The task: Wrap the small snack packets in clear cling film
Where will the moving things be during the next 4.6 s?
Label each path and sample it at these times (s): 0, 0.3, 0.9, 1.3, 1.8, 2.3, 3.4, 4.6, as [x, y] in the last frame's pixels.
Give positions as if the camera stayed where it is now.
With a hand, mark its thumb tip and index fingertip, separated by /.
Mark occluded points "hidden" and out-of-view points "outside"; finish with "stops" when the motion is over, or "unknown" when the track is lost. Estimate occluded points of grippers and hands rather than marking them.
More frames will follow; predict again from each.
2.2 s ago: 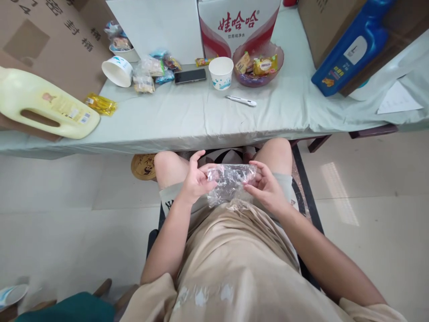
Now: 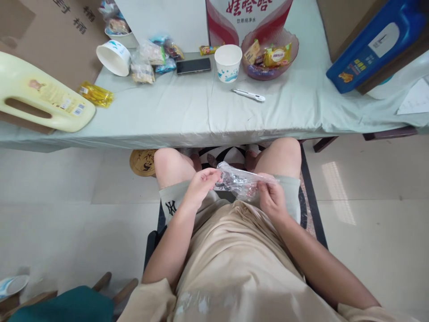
clear cling film sheet: [240, 182] [246, 180] [239, 183] [236, 185] [234, 189] [230, 186] [222, 136] [226, 45]
left hand: [224, 176]/[223, 177] [221, 175]/[216, 177] [227, 176]/[220, 178] [221, 179]/[213, 175] [225, 182]/[218, 177] [224, 179]/[222, 176] [204, 141]/[198, 136] [220, 52]/[223, 47]
right hand: [259, 180]/[251, 183] [263, 179]/[255, 185] [258, 181]/[251, 183] [256, 182]/[248, 185] [250, 184]/[244, 186] [245, 178]/[239, 179] [231, 136]/[232, 122] [238, 112]/[233, 117]

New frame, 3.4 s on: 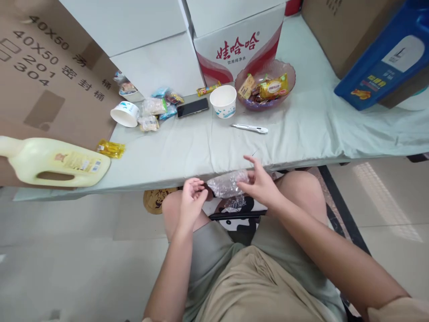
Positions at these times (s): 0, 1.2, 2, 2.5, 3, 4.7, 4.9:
clear cling film sheet: [228, 184] [222, 87] hidden hidden hidden hidden hidden
white paper cup: [224, 101] [224, 101] [231, 106] [215, 133] stops
pink bowl of snacks: [265, 85] [265, 85] [265, 85] [268, 81] [267, 98] [263, 116] [263, 116]
yellow and black snack packets: [149, 123] [149, 123] [149, 123] [149, 123] [149, 123] hidden [186, 146]
left hand: [209, 191]/[203, 184] [217, 95]/[219, 90] [222, 109]/[222, 104] [249, 87]/[245, 87] [266, 124]/[263, 127] unknown
right hand: [237, 184]/[237, 165] [242, 154]/[238, 159] [239, 156]/[236, 161] [236, 157]/[232, 162] [240, 159]/[237, 163] [237, 167]/[233, 169] [241, 167]/[236, 167]

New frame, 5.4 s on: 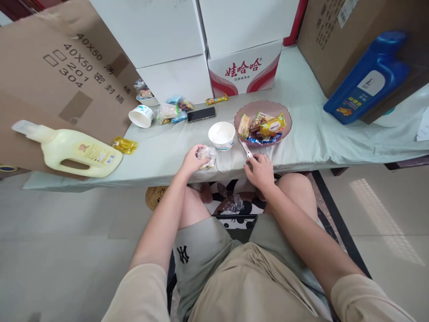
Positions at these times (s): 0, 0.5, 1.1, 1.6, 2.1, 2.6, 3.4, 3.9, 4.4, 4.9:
white utility knife: [247, 150] [250, 162] [244, 173] [232, 179] [233, 178] [234, 180] [245, 153] [241, 149] stops
yellow and black snack packets: [206, 157] [223, 175] [230, 182] [223, 179] [224, 178] [225, 178] [214, 171] [214, 172] [229, 181] [228, 188]
clear cling film wrapper: hidden hidden hidden hidden hidden hidden hidden [234, 181] [233, 201] [239, 212]
left hand: [209, 160]/[205, 151] [224, 178]/[212, 172] [236, 190]/[231, 178] [221, 173]/[217, 168] [222, 175]/[219, 167] [224, 177]/[221, 167] [205, 169]/[207, 162] [205, 166]/[209, 165] [228, 178]/[225, 169] [217, 172]/[219, 176]
right hand: [246, 165]/[246, 163] [257, 172]/[253, 168] [236, 183]/[244, 183] [241, 183]/[240, 193] [242, 182]/[243, 194] [240, 182]/[241, 192] [243, 166]/[245, 154] [248, 181]/[249, 180] [232, 187]/[236, 180] [233, 193]/[230, 184]

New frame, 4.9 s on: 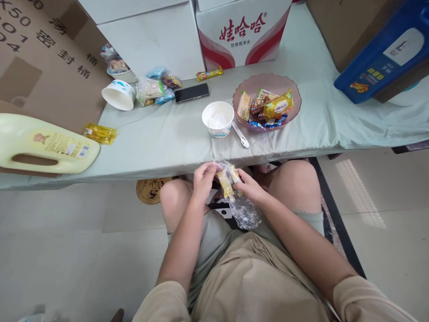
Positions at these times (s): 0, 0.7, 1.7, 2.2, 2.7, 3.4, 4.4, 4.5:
yellow and black snack packets: [228, 181] [231, 169] [232, 171] [242, 166] [263, 99] [253, 103] stops
clear cling film wrapper: [241, 206] [234, 185] [235, 188] [224, 178] [217, 179] [232, 182] [230, 170] [232, 170]
left hand: [216, 163]/[217, 167] [236, 173]/[231, 164] [226, 182]/[231, 171] [211, 176]/[222, 159] [201, 175]/[214, 155] [204, 162]/[205, 163] [206, 171]/[198, 158] [197, 167]/[186, 154]
right hand: [234, 186]/[229, 176] [240, 171]/[240, 163] [230, 179]/[231, 171] [240, 168]/[237, 165] [264, 102]/[271, 88] [249, 164]/[253, 167] [258, 163]/[266, 156] [264, 161]/[272, 158]

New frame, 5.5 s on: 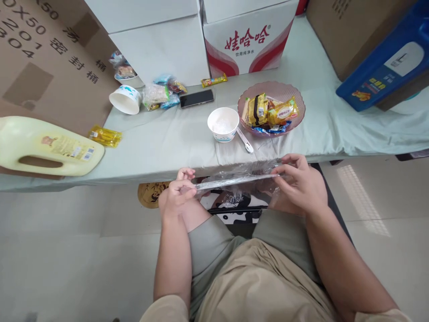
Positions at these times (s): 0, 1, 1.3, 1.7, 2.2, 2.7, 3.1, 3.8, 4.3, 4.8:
clear cling film wrapper: [236, 181] [228, 206] [221, 192] [228, 183] [229, 179] [232, 186] [228, 188] [235, 194] [239, 176] [236, 183]
left hand: [197, 189]/[193, 192] [211, 171]/[213, 174] [192, 167]/[199, 164] [225, 182]/[218, 165] [224, 187]/[217, 172] [225, 195]/[225, 194] [216, 181]/[211, 179] [211, 188]/[214, 195] [212, 182]/[206, 181] [234, 179]/[233, 175]
right hand: [274, 173]/[272, 176] [226, 201]/[230, 200] [234, 188]/[239, 191] [235, 178]/[240, 180] [238, 188]/[234, 165] [244, 189]/[246, 191] [240, 187]/[244, 188] [253, 175]/[252, 187] [251, 173]/[255, 174] [240, 178]/[241, 177]

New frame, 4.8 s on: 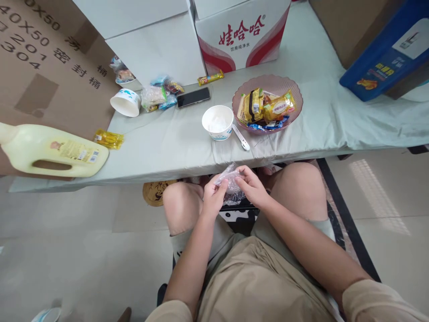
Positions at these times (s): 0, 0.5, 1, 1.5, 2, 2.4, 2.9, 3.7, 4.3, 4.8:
clear cling film wrapper: [230, 182] [221, 174] [220, 156] [219, 140] [218, 126] stops
film-wrapped green and white snack bundle: [153, 96] [153, 96] [153, 96] [153, 96] [153, 96] [153, 96] [154, 96] [202, 151] [215, 168] [231, 168]
left hand: [227, 178]/[229, 173] [223, 175]/[220, 173] [219, 118]/[222, 116] [219, 128]/[222, 127] [176, 120]/[174, 120] [165, 118]/[162, 112] [157, 111]/[150, 96] [194, 153]/[181, 142] [210, 162]/[211, 150] [222, 164]/[232, 161]
right hand: [234, 177]/[236, 176] [236, 174]/[237, 169] [236, 176]/[234, 179] [230, 175]/[228, 177] [231, 180]/[229, 182] [224, 180]/[223, 183] [221, 180]/[218, 183] [226, 184]/[222, 188] [223, 177]/[218, 172] [233, 168]/[235, 166]

